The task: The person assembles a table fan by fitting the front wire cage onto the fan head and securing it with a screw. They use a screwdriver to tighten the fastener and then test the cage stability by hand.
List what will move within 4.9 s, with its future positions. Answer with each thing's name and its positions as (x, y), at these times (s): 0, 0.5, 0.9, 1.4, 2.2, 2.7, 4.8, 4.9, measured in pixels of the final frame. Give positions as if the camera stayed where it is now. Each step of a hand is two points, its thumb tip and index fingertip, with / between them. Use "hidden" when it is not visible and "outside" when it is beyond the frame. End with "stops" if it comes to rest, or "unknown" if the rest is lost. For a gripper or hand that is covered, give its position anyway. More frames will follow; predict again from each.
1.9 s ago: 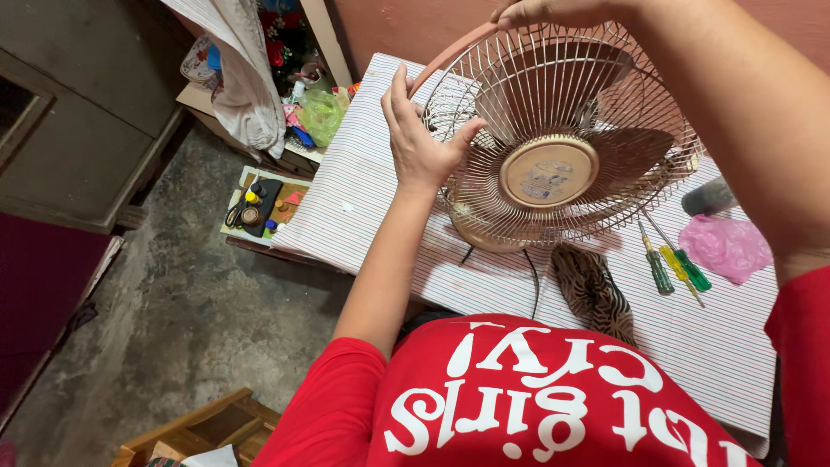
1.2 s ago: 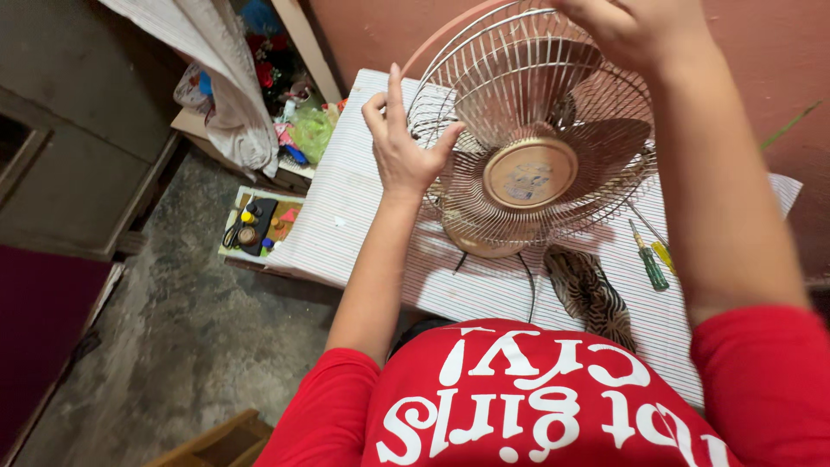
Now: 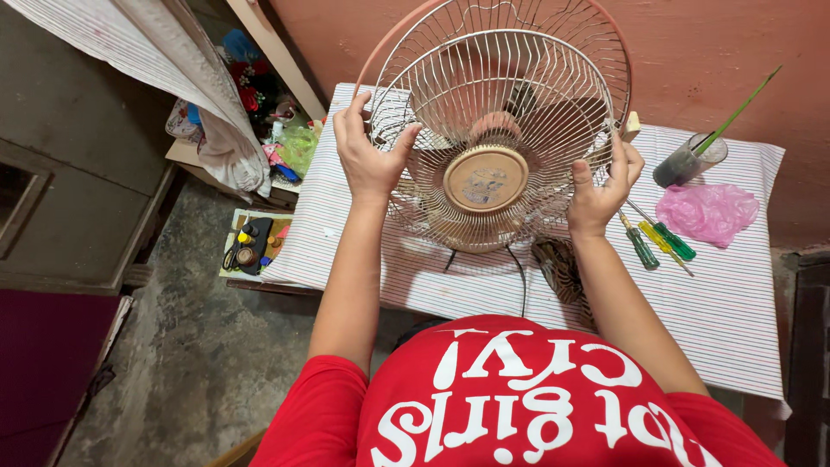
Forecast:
front wire fan cage with cream hub: (488, 158) (491, 148) (493, 140) (494, 139) (496, 149) (497, 139) (473, 170) (473, 168)
cream table fan with pink blades: (493, 134) (493, 134) (493, 134) (493, 134) (493, 134) (493, 134) (521, 196) (520, 194)
left hand: (421, 126)/(367, 94) (408, 123)/(368, 96) (408, 120)/(364, 89) (405, 116)/(364, 92) (405, 136)/(360, 109) (398, 125)/(358, 107) (386, 160)/(383, 170) (383, 159)/(378, 169)
right hand: (576, 164)/(612, 132) (589, 132)/(622, 97) (596, 116)/(634, 77) (598, 100)/(609, 61) (595, 108)/(625, 57) (604, 78)/(616, 52) unknown

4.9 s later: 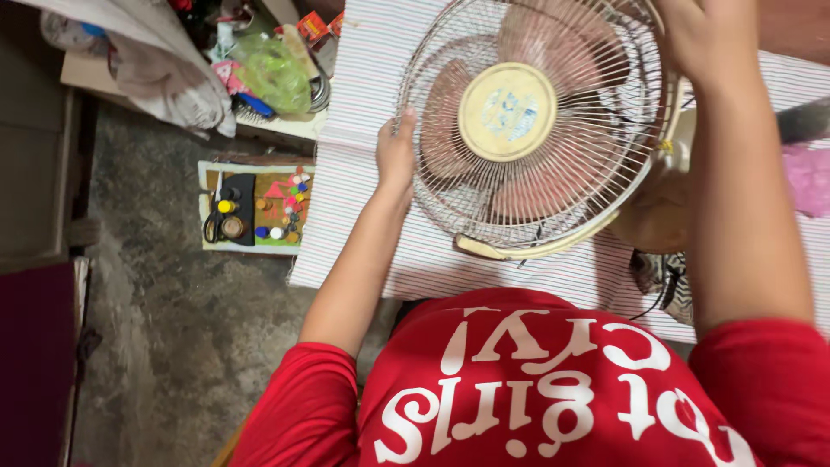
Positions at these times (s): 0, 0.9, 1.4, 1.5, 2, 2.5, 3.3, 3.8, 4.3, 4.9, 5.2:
cream table fan with pink blades: (573, 143) (580, 126) stops
pink plastic cage rim ring: hidden (727, 12) (725, 31) (725, 32) (724, 42) (724, 47) (718, 59) (695, 59) (680, 74) (707, 66) (699, 58)
left hand: (411, 110)/(402, 117) (409, 106)/(426, 113) (409, 104)/(426, 114) (408, 104)/(425, 113) (392, 111)/(409, 107) (395, 116)/(414, 113) (393, 116)/(414, 113) (399, 109)/(420, 112) (392, 114)/(400, 115) stops

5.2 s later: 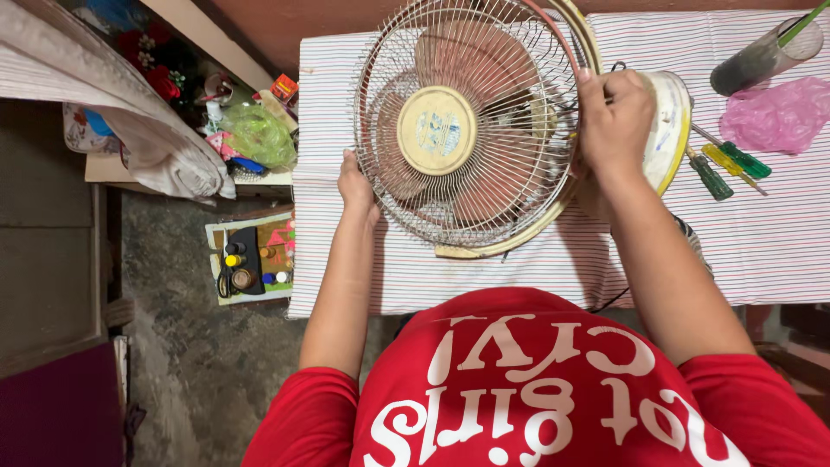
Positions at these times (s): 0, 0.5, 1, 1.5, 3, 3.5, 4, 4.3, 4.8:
pink plastic cage rim ring: (569, 49) (565, 35) (573, 56) (552, 36) hidden (429, 30) (427, 37) (426, 38) (418, 36)
left hand: (347, 152)/(364, 149) (353, 139)/(374, 136) (360, 138)/(375, 138) (359, 145)/(368, 140) (450, 147)/(410, 94) (455, 150)/(413, 94) (461, 154)/(414, 96) (462, 156)/(414, 98) (423, 84)/(378, 40)
right hand: (583, 71)/(588, 96) (573, 41)/(570, 32) outside outside unknown

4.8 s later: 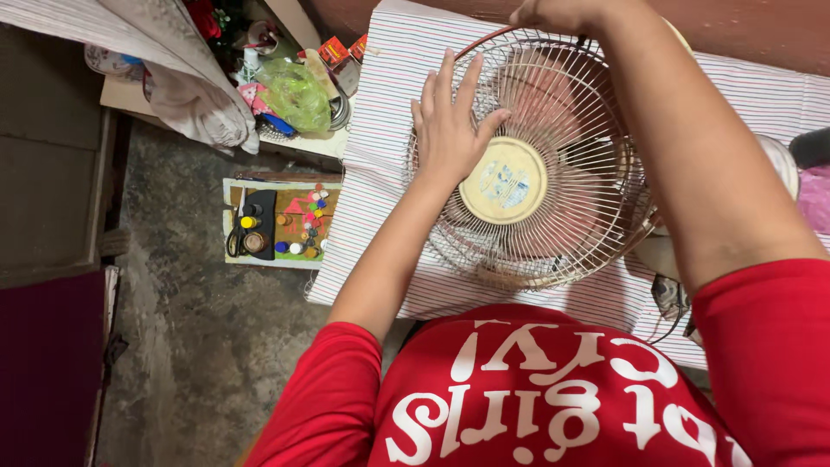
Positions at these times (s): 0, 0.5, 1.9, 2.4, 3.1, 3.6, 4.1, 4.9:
front wire fan cage with cream hub: (515, 171) (534, 173) (558, 174) (558, 176) (545, 174) stops
pink plastic cage rim ring: (495, 34) (581, 27) (581, 27) (581, 27) (636, 78) (645, 93) (654, 96) (657, 76)
left hand: (510, 115)/(473, 57) (514, 117)/(448, 70) (520, 106)/(456, 73) stops
right hand: (519, 14)/(526, 21) (627, 214)/(674, 179) (646, 218)/(653, 194) (644, 221)/(651, 196) (696, 123)/(698, 115) (699, 129)/(700, 120) (698, 139)/(698, 131) (668, 68)/(675, 62)

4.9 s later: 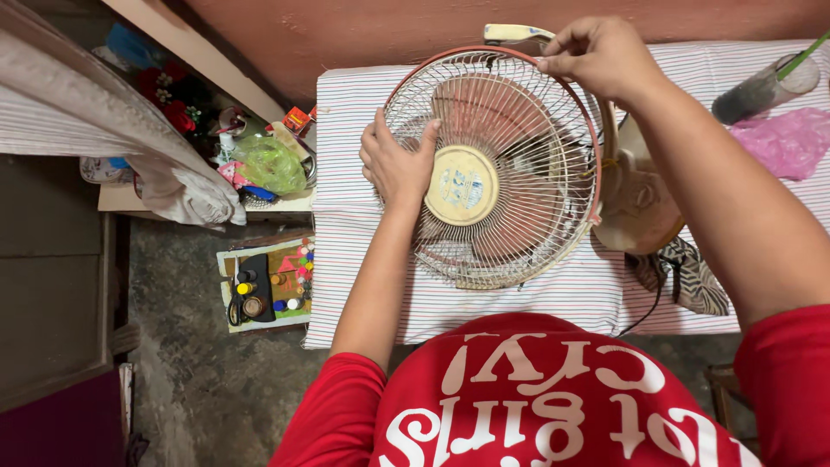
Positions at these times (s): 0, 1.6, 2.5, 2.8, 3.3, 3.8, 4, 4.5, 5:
front wire fan cage with cream hub: (476, 178) (486, 186) (463, 183) (481, 196) (484, 200) (485, 192) (486, 192) (486, 176) (490, 174)
pink plastic cage rim ring: (558, 75) (617, 188) (548, 282) (560, 265) (562, 264) (557, 287) stops
left hand: (439, 125)/(377, 111) (446, 124)/(387, 110) (411, 125)/(377, 120) (432, 139)/(397, 133) (449, 145)/(401, 134) (441, 130)/(401, 122) (452, 132)/(400, 117) (434, 109)/(403, 86) (436, 102)/(425, 80)
right hand: (543, 66)/(549, 59) (679, 189)/(681, 186) (552, 290)/(552, 274) (556, 253)/(571, 228) (552, 252)/(546, 247) (547, 287)/(553, 277) (530, 282)/(555, 268) stops

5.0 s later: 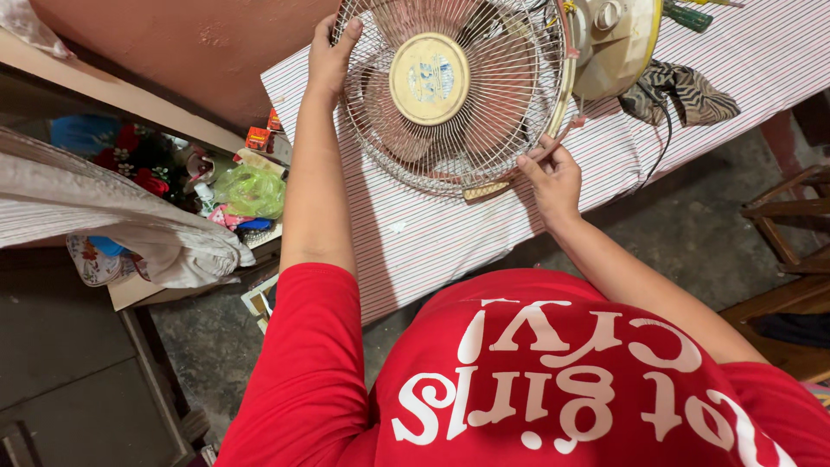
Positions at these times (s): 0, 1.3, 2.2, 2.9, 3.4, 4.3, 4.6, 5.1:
pink plastic cage rim ring: (551, 147) (542, 149) (545, 160) (547, 159) (544, 148) (538, 141) (534, 140) (538, 150)
left hand: (357, 25)/(341, 17) (346, 29)/(340, 41) (335, 30)/(329, 34) (336, 126)/(346, 124) (351, 134)/(349, 128) (347, 138)/(347, 130) (346, 137)/(341, 128) (378, 113)/(339, 121)
right hand: (520, 162)/(540, 137) (511, 164)/(534, 150) (509, 172)/(528, 165) (510, 172)/(529, 163) (518, 162)/(526, 149) (519, 153)/(525, 138) (517, 152)/(523, 136) (521, 154)/(530, 143)

